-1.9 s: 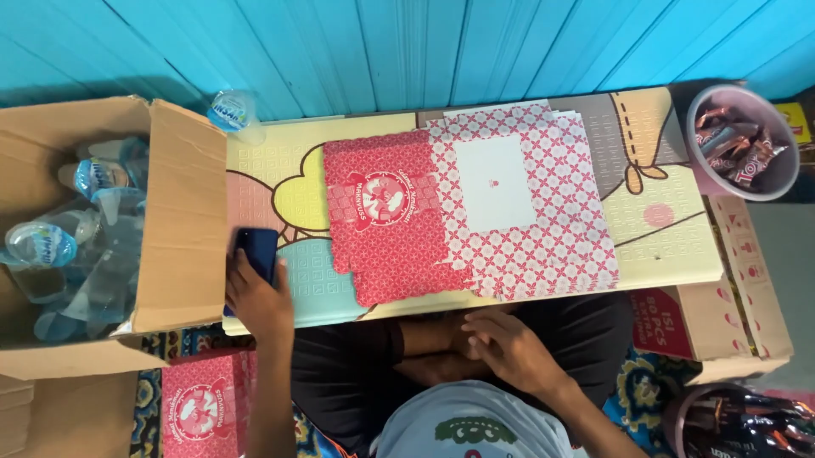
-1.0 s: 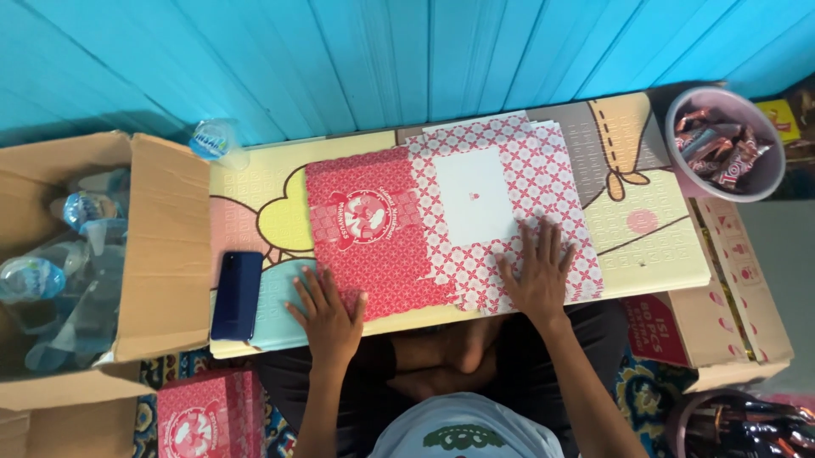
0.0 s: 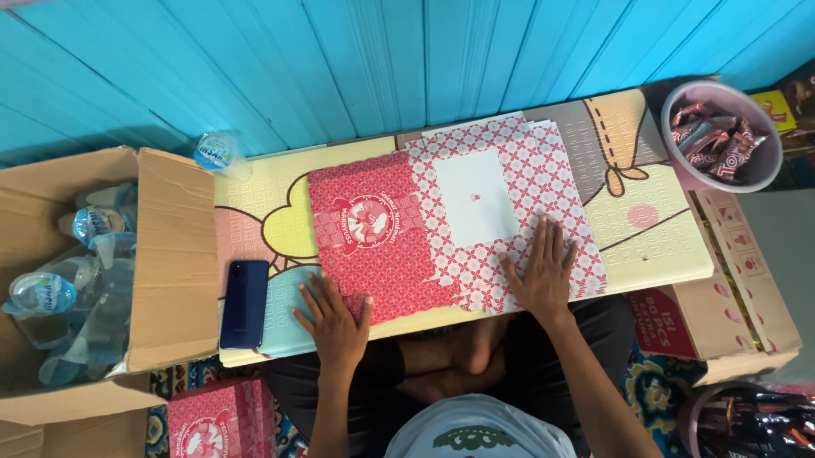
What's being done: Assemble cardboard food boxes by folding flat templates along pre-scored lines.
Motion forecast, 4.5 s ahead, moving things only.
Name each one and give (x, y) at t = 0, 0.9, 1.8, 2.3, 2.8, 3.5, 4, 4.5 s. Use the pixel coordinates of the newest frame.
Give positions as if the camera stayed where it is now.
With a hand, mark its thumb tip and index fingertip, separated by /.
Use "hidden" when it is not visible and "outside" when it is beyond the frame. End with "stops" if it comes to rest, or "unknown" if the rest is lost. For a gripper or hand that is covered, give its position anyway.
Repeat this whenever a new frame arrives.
red and white patterned cardboard box template: (446, 226) (446, 226) (446, 226) (443, 228) (446, 224) (454, 186) (469, 210) (484, 235)
left hand: (370, 299)/(325, 275) (371, 298)/(320, 277) (369, 298)/(323, 276) (366, 300)/(325, 276) (364, 299)/(323, 274) (363, 299)/(316, 275) (369, 297)/(328, 275) (365, 315)/(351, 298)
right hand: (498, 254)/(538, 219) (497, 252)/(543, 220) (498, 254)/(533, 223) (536, 200)/(548, 187) (552, 213)/(560, 222) (561, 187)/(558, 164) unknown

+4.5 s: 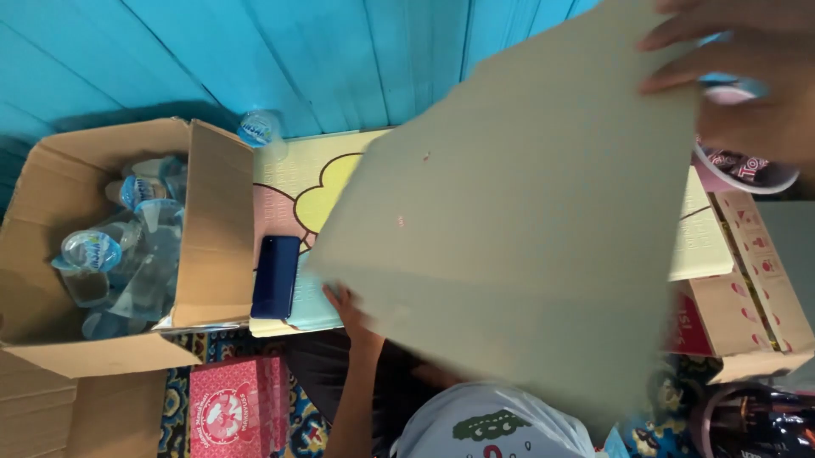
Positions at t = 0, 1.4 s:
red and white patterned cardboard box template: (522, 210) (395, 242)
left hand: (386, 298)/(372, 281) (362, 272)/(381, 269)
right hand: (647, 150)/(639, 94) (539, 237)/(539, 217)

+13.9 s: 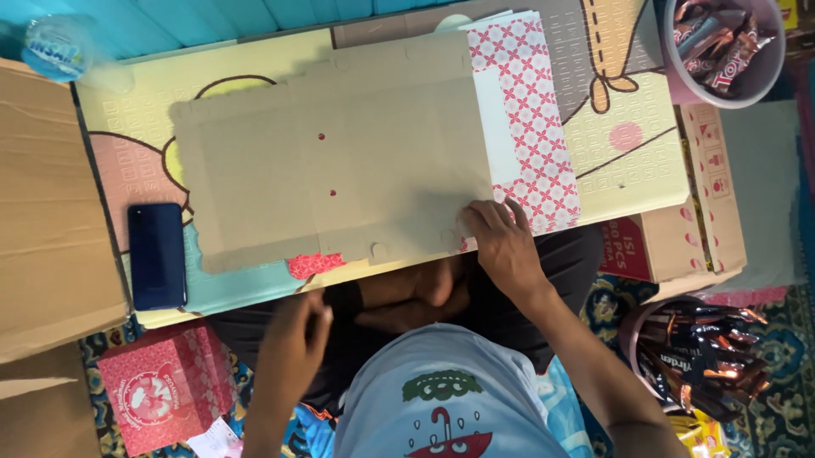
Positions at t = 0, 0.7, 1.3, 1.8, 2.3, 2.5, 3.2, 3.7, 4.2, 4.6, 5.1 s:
left hand: (329, 317)/(320, 291) (345, 223)/(312, 194) stops
right hand: (484, 229)/(465, 215) (482, 235)/(478, 211) (503, 228)/(488, 209) (492, 231)/(478, 213) (479, 228)/(466, 215) (477, 226)/(462, 215) (481, 222)/(467, 214) (489, 230)/(475, 211) (488, 229)/(481, 210) (494, 229)/(486, 209) (491, 237)/(482, 210)

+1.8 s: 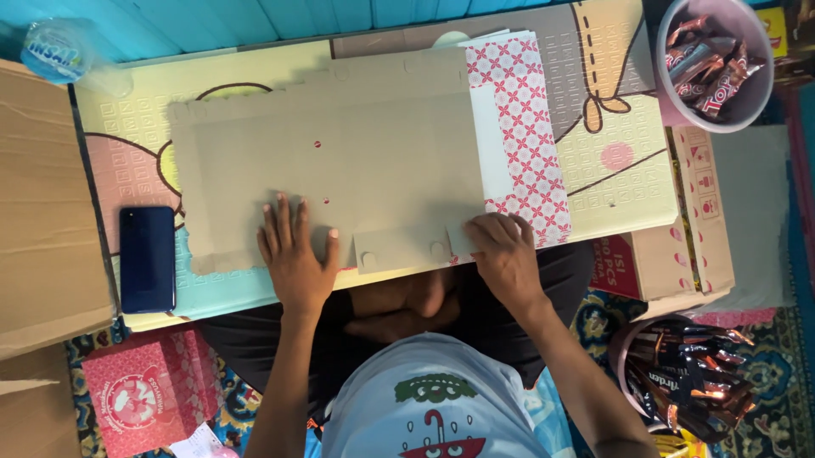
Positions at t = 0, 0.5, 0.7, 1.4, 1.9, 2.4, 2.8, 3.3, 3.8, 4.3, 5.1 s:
right hand: (481, 245)/(468, 226) (468, 242)/(456, 229) (466, 240)/(452, 228) (471, 236)/(456, 228) (478, 244)/(465, 225) (478, 243)/(471, 224) (483, 243)/(476, 222) (481, 250)/(472, 223) (470, 243)/(459, 228) (471, 244)/(450, 229) (478, 246)/(463, 228)

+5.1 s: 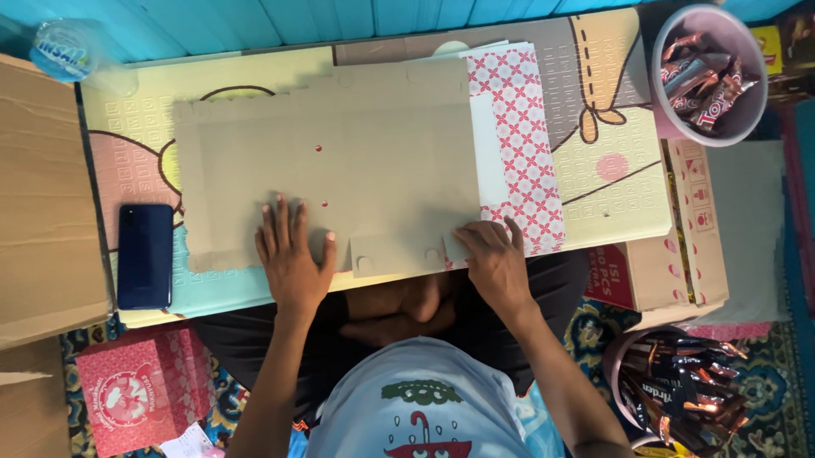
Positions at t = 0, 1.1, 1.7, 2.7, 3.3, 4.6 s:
right hand: (473, 253)/(458, 234) (484, 248)/(471, 232) (472, 250)/(460, 233) (461, 247)/(448, 236) (473, 260)/(460, 234) (481, 250)/(475, 234)

